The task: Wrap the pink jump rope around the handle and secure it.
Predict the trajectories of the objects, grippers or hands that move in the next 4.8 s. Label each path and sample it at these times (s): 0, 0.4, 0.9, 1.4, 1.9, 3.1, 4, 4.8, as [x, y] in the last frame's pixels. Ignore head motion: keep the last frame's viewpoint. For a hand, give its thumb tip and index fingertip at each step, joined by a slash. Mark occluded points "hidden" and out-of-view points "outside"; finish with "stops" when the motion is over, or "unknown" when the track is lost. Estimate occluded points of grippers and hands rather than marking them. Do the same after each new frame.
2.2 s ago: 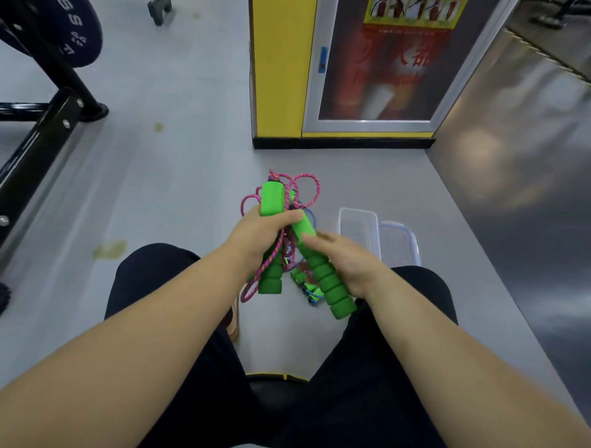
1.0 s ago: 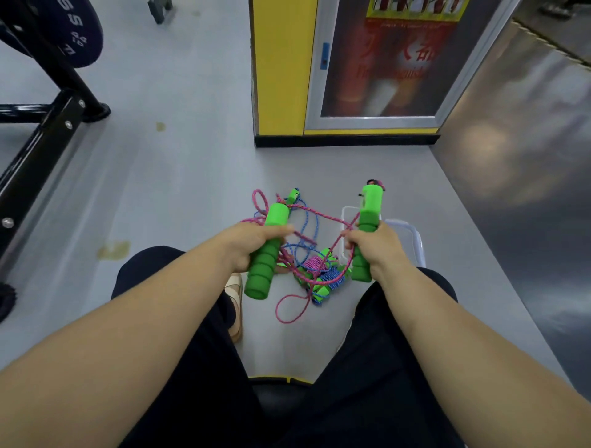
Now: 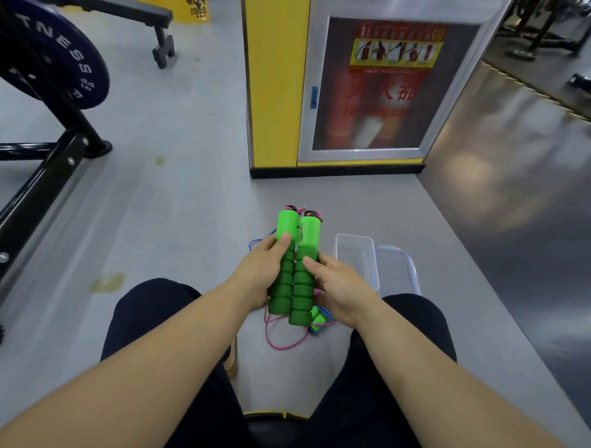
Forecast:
pink jump rope with green handles: [295, 265] [297, 269] [300, 275] [281, 267] [271, 283] [292, 250] [303, 240] [316, 241]
left hand: [291, 233]/[299, 235] [298, 247]/[307, 249] [310, 249]/[322, 266] [299, 266]/[307, 275] [282, 295]/[298, 295] [283, 241]/[284, 241] [318, 252]/[316, 243] [315, 274]/[316, 268]
right hand: [300, 260]/[288, 256] [303, 255]/[294, 253] [295, 256]/[313, 265] [322, 249]/[315, 202] [329, 250]/[311, 237] [294, 246]/[295, 233] [312, 241]/[301, 234] [322, 214]/[309, 219]

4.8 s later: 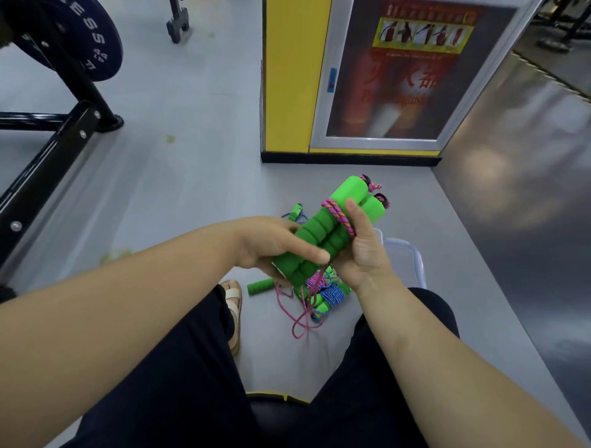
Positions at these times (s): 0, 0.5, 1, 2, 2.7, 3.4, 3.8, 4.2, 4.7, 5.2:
pink jump rope with green handles: [331, 229] [324, 236] [304, 222] [341, 243] [298, 218] [354, 262] [334, 216] [298, 225] [336, 271] [327, 221]
left hand: [327, 262]/[329, 256] [312, 269]/[318, 264] [292, 248]/[289, 240] [310, 232]/[357, 200] [271, 223]/[285, 202] [313, 238]/[373, 211] [313, 248]/[324, 217] [271, 233]/[277, 217] [307, 260]/[319, 229] [309, 252]/[317, 225]
right hand: [339, 200]/[324, 205] [339, 201]/[315, 214] [328, 246]/[317, 258] [330, 240]/[346, 243] [302, 252]/[318, 277] [319, 201]/[333, 219] [309, 259]/[301, 256] [294, 256]/[309, 267] [315, 233]/[331, 238] [316, 268]/[312, 276]

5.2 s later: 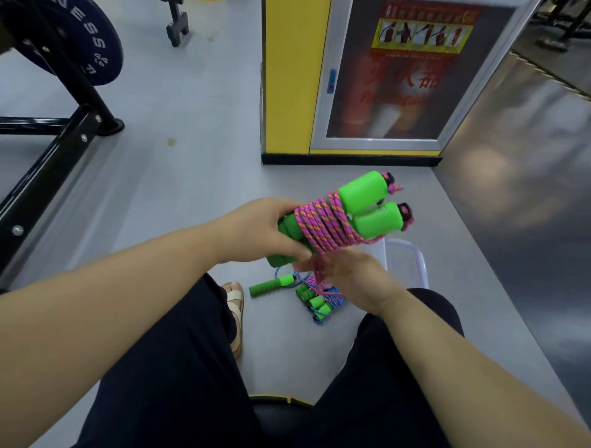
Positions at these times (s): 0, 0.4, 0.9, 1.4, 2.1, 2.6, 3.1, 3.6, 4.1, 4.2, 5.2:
pink jump rope with green handles: [330, 222] [306, 224] [336, 275] [341, 291] [360, 242] [344, 215] [338, 207] [338, 216] [315, 212] [319, 222] [296, 203]
left hand: [311, 253]/[319, 226] [293, 244]/[294, 224] [312, 275]/[305, 259] [307, 288]/[314, 273] [331, 276]/[335, 246] [321, 236]/[320, 199] [316, 232]/[323, 235] [315, 249]/[325, 240] [293, 234]/[284, 222] [290, 234]/[283, 221] [275, 228]/[286, 231]
right hand: [318, 269]/[315, 277] [292, 267]/[314, 275] [310, 270]/[306, 256] [314, 266]/[322, 257] [334, 260]/[355, 252] [319, 226]/[317, 257] [323, 228]/[325, 249] [331, 239]/[330, 264] [313, 263]/[313, 276] [313, 270]/[322, 277] [355, 248]/[350, 253]

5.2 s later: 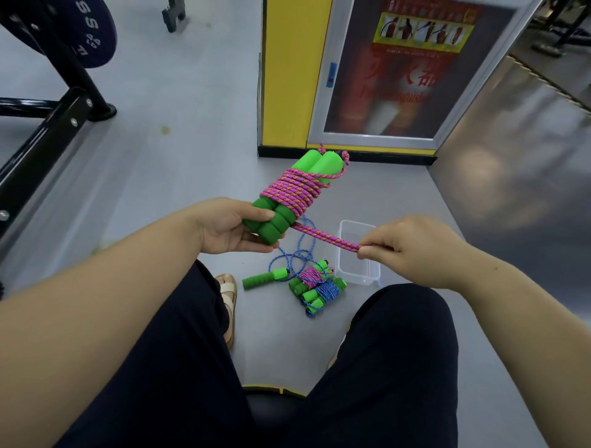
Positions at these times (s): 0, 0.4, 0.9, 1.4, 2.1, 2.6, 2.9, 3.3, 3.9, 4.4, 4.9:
pink jump rope with green handles: [295, 193] [339, 251] [351, 279] [331, 272] [309, 246] [319, 276] [321, 260] [316, 245] [308, 260] [316, 256] [316, 255]
left hand: [274, 219]/[285, 222] [303, 242]/[304, 230] [303, 256]/[333, 243] [320, 226]/[338, 177] [318, 274]/[322, 245] [305, 286]/[334, 259] [303, 237]/[324, 226] [302, 244]/[320, 214] [339, 276]/[327, 245] [345, 265]/[326, 204] [344, 265]/[332, 224]
right hand: [354, 241]/[348, 246] [315, 227]/[335, 230] [331, 244]/[328, 247] [334, 216]/[322, 229] [351, 229]/[344, 250] [345, 280]/[346, 283] [332, 236]/[325, 239] [330, 256]/[327, 228] [343, 246]/[332, 228] [355, 232]/[346, 221] [353, 225]/[348, 222]

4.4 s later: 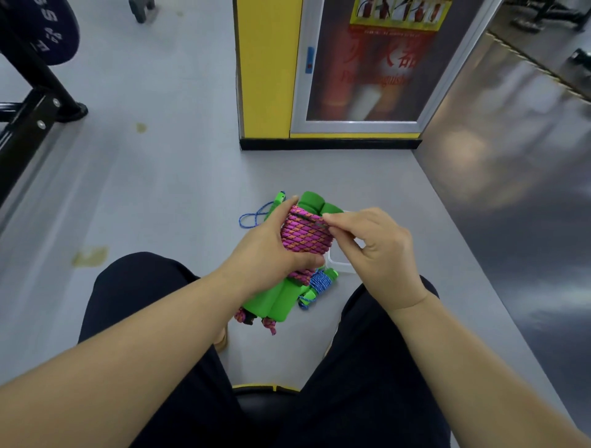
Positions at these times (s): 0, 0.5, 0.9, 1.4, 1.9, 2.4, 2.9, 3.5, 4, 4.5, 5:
pink jump rope with green handles: [297, 251] [297, 250] [291, 258] [295, 259] [294, 267] [293, 260] [292, 256] [291, 254] [290, 250] [292, 254] [295, 256]
left hand: [328, 259]/[306, 196] [327, 259]/[313, 217] [322, 264]/[303, 226] [325, 264]/[309, 229] [323, 270]/[307, 230] [319, 263]/[302, 219] [316, 259]/[301, 213] [308, 258]/[293, 215] [304, 253]/[290, 207] [305, 256]/[289, 208] [309, 260]/[294, 211]
right hand: [335, 223]/[327, 212] [333, 216]/[329, 213] [310, 238]/[311, 233] [321, 232]/[317, 230] [310, 248]/[315, 246] [313, 231]/[311, 231] [315, 235]/[312, 230] [306, 227]/[306, 239] [307, 227]/[300, 230] [314, 234]/[309, 231] [313, 237]/[320, 228]

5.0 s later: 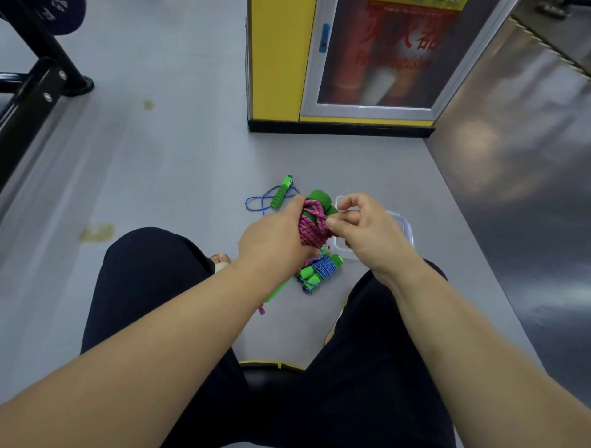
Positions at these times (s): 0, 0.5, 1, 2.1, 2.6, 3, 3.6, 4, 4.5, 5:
pink jump rope with green handles: [307, 236] [308, 238] [304, 237] [307, 239] [301, 241] [310, 243] [294, 242] [299, 229] [304, 239] [301, 280]
left hand: [320, 242]/[307, 191] [328, 243]/[310, 192] [324, 237]/[304, 192] [342, 238]/[312, 194] [329, 248]/[306, 200] [332, 238]/[328, 219] [306, 239]/[291, 213] [305, 254]/[299, 251] [308, 256]/[308, 254] [294, 279]/[272, 274]
right hand: [326, 219]/[334, 209] [328, 219]/[337, 219] [321, 224]/[320, 221] [334, 230]/[338, 234] [317, 226]/[334, 203] [336, 209]/[327, 193] [302, 204]/[287, 217] [308, 202]/[294, 207] [313, 214]/[297, 223] [294, 288]/[296, 286]

